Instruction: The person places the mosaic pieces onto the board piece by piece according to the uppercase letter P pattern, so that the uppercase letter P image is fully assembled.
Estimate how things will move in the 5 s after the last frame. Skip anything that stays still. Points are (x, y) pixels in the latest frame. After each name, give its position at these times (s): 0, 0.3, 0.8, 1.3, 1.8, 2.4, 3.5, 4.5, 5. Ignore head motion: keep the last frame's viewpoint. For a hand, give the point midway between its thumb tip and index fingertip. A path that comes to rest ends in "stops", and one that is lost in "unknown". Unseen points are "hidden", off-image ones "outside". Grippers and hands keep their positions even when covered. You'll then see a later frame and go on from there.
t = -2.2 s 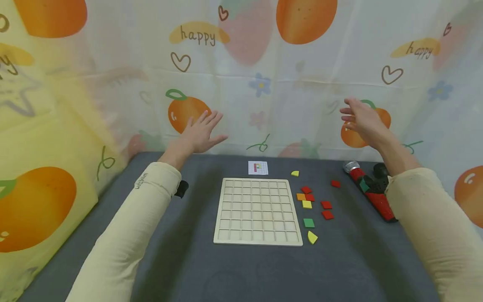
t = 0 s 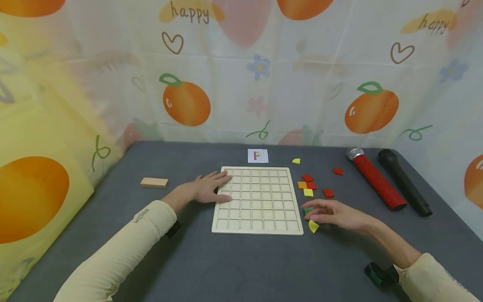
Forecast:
yellow quarter-circle tile: (313, 226) (313, 226) (314, 224) (316, 223) (317, 223) (313, 212) (297, 189) (288, 178) (278, 175)
right hand: (302, 211) (303, 217) (303, 219) (303, 219) (303, 219) (304, 215) (290, 186) (282, 175) (272, 173)

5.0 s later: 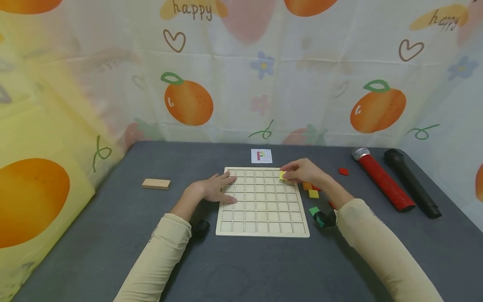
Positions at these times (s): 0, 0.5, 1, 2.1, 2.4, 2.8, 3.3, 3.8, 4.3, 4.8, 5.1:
yellow quarter-circle tile: (282, 175) (271, 176) (269, 179) stops
right hand: (277, 173) (266, 174) (264, 175) (265, 172) (278, 159) (297, 150) (295, 163) (295, 176) (295, 181) stops

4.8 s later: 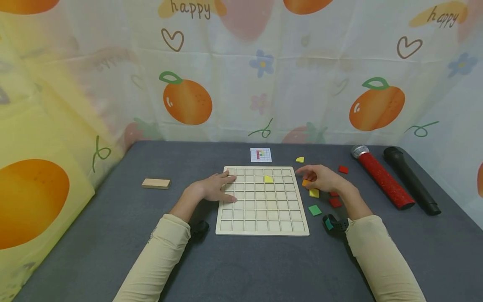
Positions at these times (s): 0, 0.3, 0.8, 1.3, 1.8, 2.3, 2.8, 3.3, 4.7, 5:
orange square tile: (306, 183) (307, 181) (307, 171) (303, 168) (292, 170) (280, 171) (269, 174) (264, 177) (259, 179) (259, 179)
right hand: (295, 180) (297, 179) (301, 169) (298, 166) (287, 167) (277, 168) (265, 172) (259, 175) (255, 173) (257, 170)

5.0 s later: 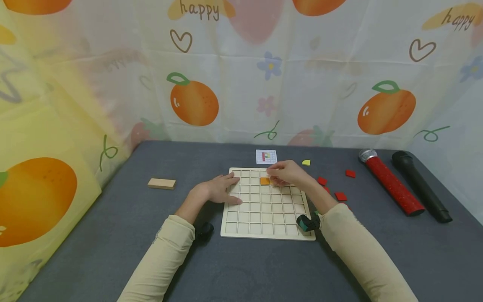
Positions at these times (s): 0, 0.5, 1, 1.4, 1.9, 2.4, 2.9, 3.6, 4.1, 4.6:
yellow square tile: (320, 198) (320, 198) (320, 198) (320, 198) (325, 201) (326, 202) (327, 202) (325, 192) (312, 187) (297, 188)
right hand: (263, 171) (282, 161) (294, 169) (299, 176) (306, 183) (315, 195) (316, 199) (316, 192) (306, 187) (292, 186)

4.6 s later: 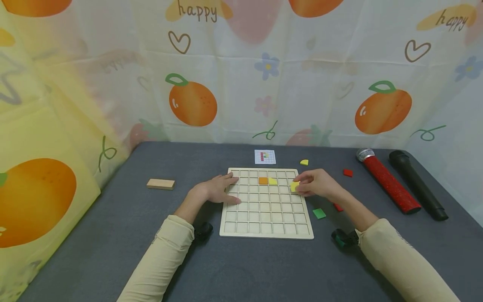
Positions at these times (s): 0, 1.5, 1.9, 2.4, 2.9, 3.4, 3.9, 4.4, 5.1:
yellow square tile: (295, 187) (275, 187) stops
right hand: (290, 186) (271, 184) (270, 183) (270, 182) (272, 181) (281, 178) (299, 162) (309, 150) (302, 159)

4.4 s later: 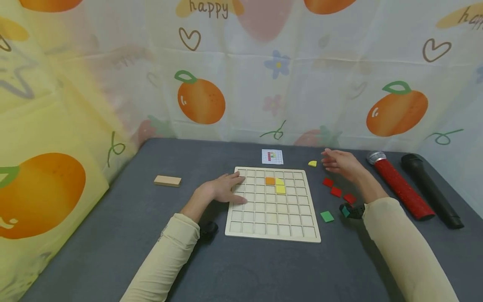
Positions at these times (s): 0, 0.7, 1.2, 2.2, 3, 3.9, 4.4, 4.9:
yellow quarter-circle tile: (312, 164) (312, 164) (312, 163) (318, 163) (313, 168) (295, 180) (288, 190) (287, 191)
right hand: (318, 151) (311, 160) (303, 163) (310, 163) (307, 166) (290, 177) (285, 187) (284, 189)

